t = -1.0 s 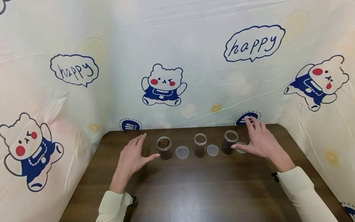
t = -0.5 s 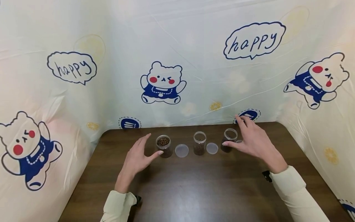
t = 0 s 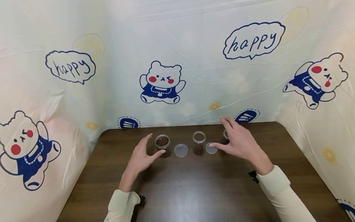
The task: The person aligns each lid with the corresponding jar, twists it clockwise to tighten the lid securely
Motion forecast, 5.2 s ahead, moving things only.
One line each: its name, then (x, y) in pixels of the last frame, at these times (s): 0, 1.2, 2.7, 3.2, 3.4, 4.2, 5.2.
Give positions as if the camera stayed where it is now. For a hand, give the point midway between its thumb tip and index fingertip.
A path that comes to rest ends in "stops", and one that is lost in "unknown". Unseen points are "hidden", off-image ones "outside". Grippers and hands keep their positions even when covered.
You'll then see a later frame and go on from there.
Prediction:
wide clear jar of coffee beans: (163, 146) (163, 146) (163, 145) (162, 145) (163, 145) (162, 145) (180, 157)
large translucent round lid: (181, 150) (181, 150) (178, 151) (177, 151) (177, 150) (177, 151) (200, 167)
left hand: (152, 142) (157, 144) (160, 144) (159, 144) (159, 144) (159, 144) (177, 156)
right hand: (211, 132) (180, 147) (172, 150) (172, 150) (172, 151) (172, 151) (195, 166)

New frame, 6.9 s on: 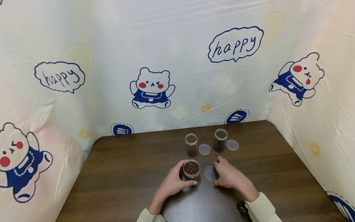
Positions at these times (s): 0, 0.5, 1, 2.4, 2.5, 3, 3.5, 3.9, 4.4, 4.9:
large translucent round lid: (211, 173) (213, 171) (214, 170) (194, 166) (193, 166) stops
right hand: (208, 177) (210, 173) (209, 170) (187, 168) (186, 168) (184, 168) stops

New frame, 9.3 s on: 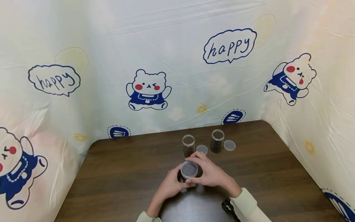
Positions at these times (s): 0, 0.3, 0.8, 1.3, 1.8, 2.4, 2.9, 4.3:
wide clear jar of coffee beans: (189, 175) (189, 175) (189, 174) (189, 175) (189, 175) (189, 174) (185, 170) (158, 152)
large translucent round lid: (189, 170) (189, 169) (189, 169) (189, 169) (189, 169) (189, 169) (184, 164) (157, 146)
left hand: (188, 173) (188, 174) (188, 175) (188, 175) (186, 175) (183, 175) (179, 169) (150, 151)
right hand: (181, 171) (180, 172) (182, 172) (182, 174) (183, 175) (187, 177) (183, 171) (155, 151)

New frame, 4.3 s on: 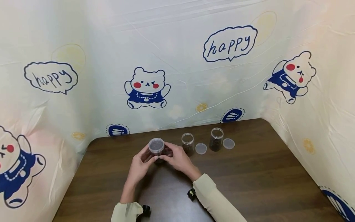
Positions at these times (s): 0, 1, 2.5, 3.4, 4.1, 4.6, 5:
left hand: (149, 150) (145, 150) (147, 142) (173, 141) (181, 144) (184, 143) (185, 143)
right hand: (154, 150) (152, 150) (160, 139) (186, 139) (190, 147) (193, 148) (194, 148)

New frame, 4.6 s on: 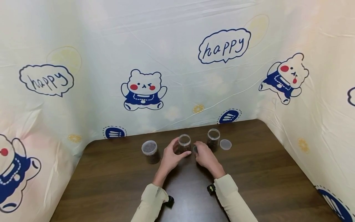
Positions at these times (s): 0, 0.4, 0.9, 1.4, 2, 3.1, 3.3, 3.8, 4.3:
narrow clear jar with brown contents: (185, 145) (184, 145) (184, 145) (183, 145) (182, 155) (181, 173) stops
small translucent round lid: (196, 150) (195, 150) (195, 150) (194, 150) (197, 159) (200, 174) (200, 173) stops
left hand: (181, 144) (182, 144) (182, 144) (181, 144) (180, 154) (180, 173) stops
right hand: (190, 150) (191, 149) (190, 150) (188, 150) (190, 158) (193, 173) (193, 173) (196, 175) (197, 173)

